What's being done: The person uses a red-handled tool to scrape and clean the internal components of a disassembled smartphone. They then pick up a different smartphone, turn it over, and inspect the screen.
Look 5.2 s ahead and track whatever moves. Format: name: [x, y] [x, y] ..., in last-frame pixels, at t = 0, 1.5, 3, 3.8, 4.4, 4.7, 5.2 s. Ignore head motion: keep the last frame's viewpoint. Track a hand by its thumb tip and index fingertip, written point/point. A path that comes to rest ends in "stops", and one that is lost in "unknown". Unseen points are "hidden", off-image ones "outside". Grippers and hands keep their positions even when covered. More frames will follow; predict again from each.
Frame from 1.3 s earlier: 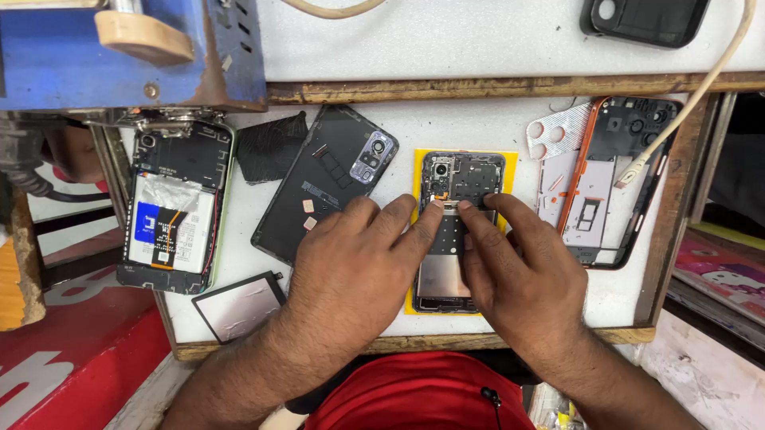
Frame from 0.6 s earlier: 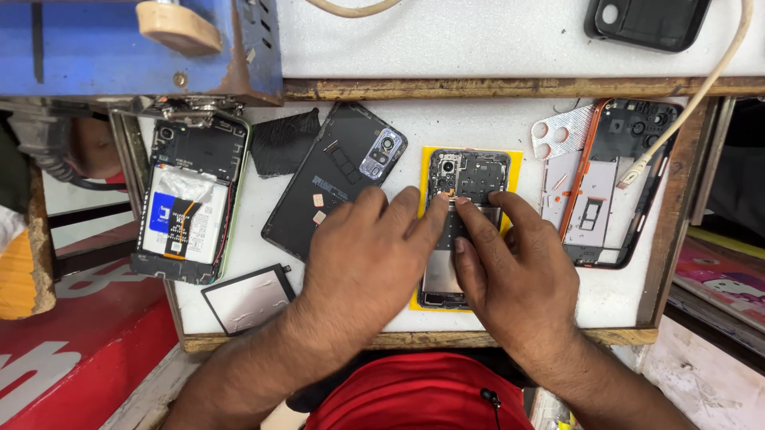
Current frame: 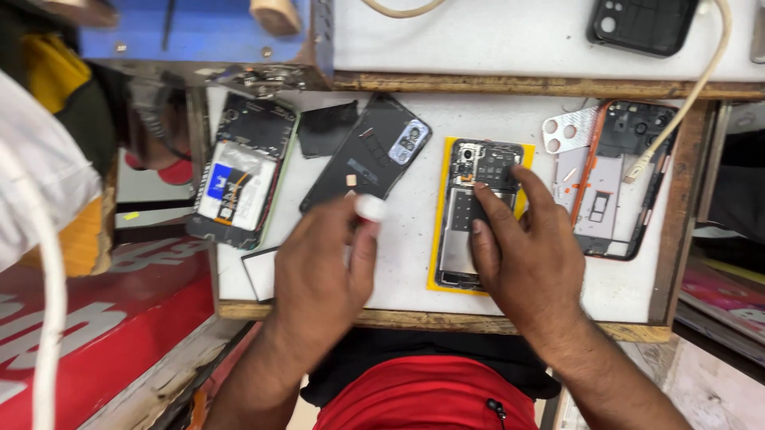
red-handled screwdriver with white cap: [368, 220] [400, 148] [441, 179] hidden hidden hidden hidden
left hand: [372, 226]/[356, 198] [415, 153]/[366, 99] [458, 181]/[447, 155] [474, 198]/[519, 172] [481, 184]/[525, 163] [472, 199]/[514, 172] [472, 206]/[506, 177]

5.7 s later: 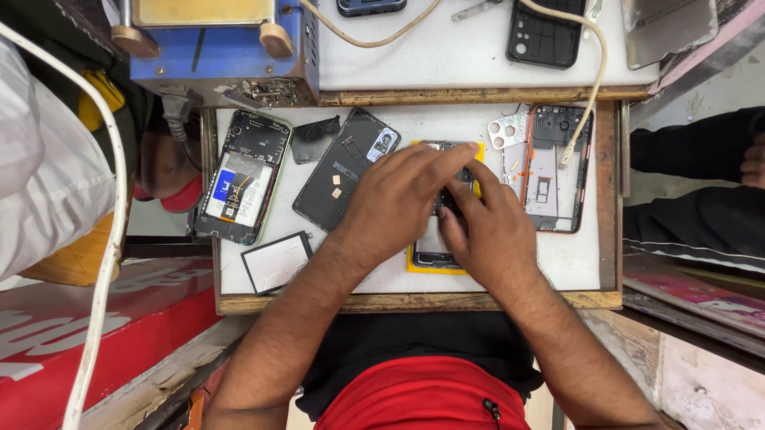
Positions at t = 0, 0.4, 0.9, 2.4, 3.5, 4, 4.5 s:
red-handled screwdriver with white cap: hidden [312, 151] [290, 157] [427, 150] hidden hidden hidden
left hand: [438, 179]/[469, 145] [327, 153]/[284, 109] [300, 157]/[260, 119] [437, 157]/[416, 111] [463, 177]/[484, 153] [464, 168]/[490, 145] [468, 162]/[505, 137]
right hand: [447, 215]/[450, 178] [445, 229]/[449, 193] [453, 231]/[455, 201] [456, 234]/[453, 219] stops

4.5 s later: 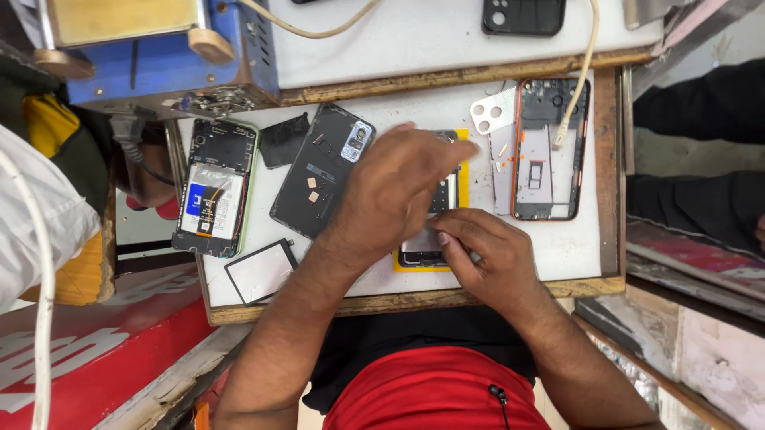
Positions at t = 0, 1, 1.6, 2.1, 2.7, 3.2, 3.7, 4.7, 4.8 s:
red-handled screwdriver with white cap: hidden hidden [269, 171] [268, 182] [347, 218] [390, 225] [427, 248] [422, 172] [432, 167]
left hand: [445, 163]/[482, 136] [430, 179]/[468, 153] [289, 167]/[228, 131] [284, 177]/[233, 142] [365, 223]/[309, 177] [409, 231]/[363, 185] [439, 256]/[420, 241] [444, 183]/[416, 141] [454, 179]/[429, 137]
right hand: [442, 234]/[437, 222] [443, 235]/[437, 222] [447, 236]/[438, 222] [448, 237]/[439, 224] [438, 247]/[437, 223] [434, 251]/[440, 237] [437, 250]/[443, 237] [469, 227]/[449, 213] [469, 227]/[449, 215]

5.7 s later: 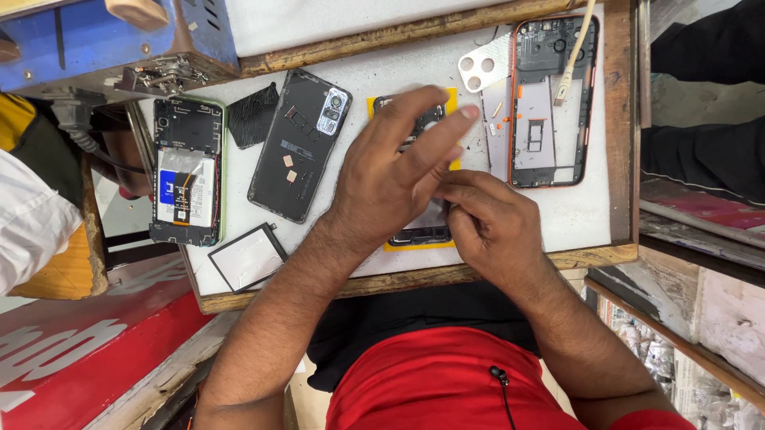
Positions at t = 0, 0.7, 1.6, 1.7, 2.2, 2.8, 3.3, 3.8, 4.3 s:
left hand: [458, 152]/[463, 114] [458, 124]/[477, 68] [463, 145]/[497, 97] [462, 138]/[506, 98] [450, 154]/[500, 116] [467, 158]/[514, 102] [260, 162]/[182, 129] [268, 153]/[189, 123] [276, 161]/[196, 128]

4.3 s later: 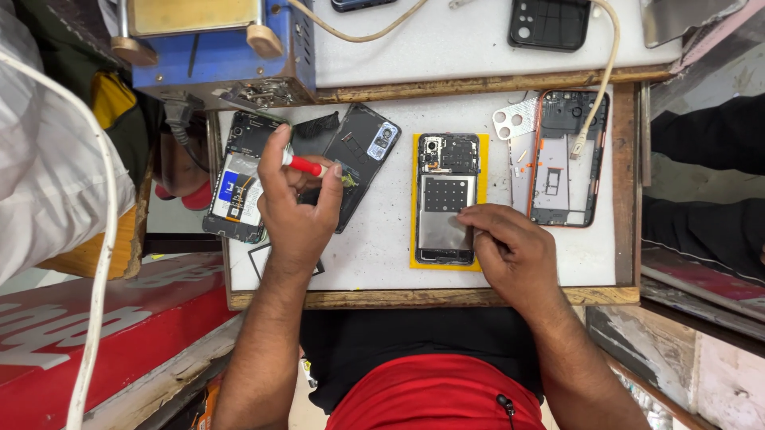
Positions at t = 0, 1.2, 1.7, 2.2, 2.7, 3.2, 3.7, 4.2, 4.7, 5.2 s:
red-handled screwdriver with white cap: [318, 170] [437, 223] [416, 178] [412, 120] [412, 123] [417, 125] [428, 121] [440, 116] [435, 120] [431, 124]
left hand: [335, 169]/[286, 130] [466, 235]/[428, 196] [446, 191]/[410, 160] [436, 131]/[411, 81] [436, 134]/[412, 88] [437, 136]/[419, 92] [438, 127]/[469, 88] [437, 123]/[476, 80] [452, 130]/[472, 85] [446, 137]/[459, 89]
right hand: [485, 230]/[465, 215] [459, 238]/[466, 226] [453, 243]/[470, 201] [457, 236]/[459, 213] [456, 237]/[459, 214] [456, 238]/[459, 216] [457, 236]/[459, 214] stops

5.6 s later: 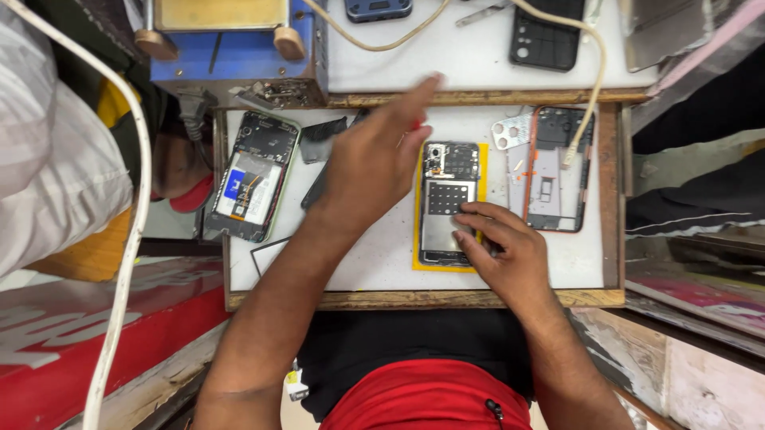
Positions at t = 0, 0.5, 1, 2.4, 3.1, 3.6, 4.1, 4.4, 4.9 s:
red-handled screwdriver with white cap: [415, 124] [324, 178] [369, 189] [456, 235] [459, 227] [462, 166] [430, 219] [434, 224] [426, 217]
left hand: [426, 134]/[431, 84] [340, 182]/[306, 144] [384, 196]/[344, 149] [472, 236]/[483, 220] [475, 228]/[490, 207] [478, 178]/[461, 138] [445, 225]/[432, 182] [450, 234]/[436, 190] [441, 224]/[413, 181]
right hand: [460, 235]/[460, 216] [464, 231]/[460, 219] [461, 235]/[467, 212] [461, 236]/[467, 223] [462, 236]/[470, 221] [463, 235]/[472, 211] [480, 231]/[474, 215] [481, 232]/[470, 219] [458, 248]/[463, 235]

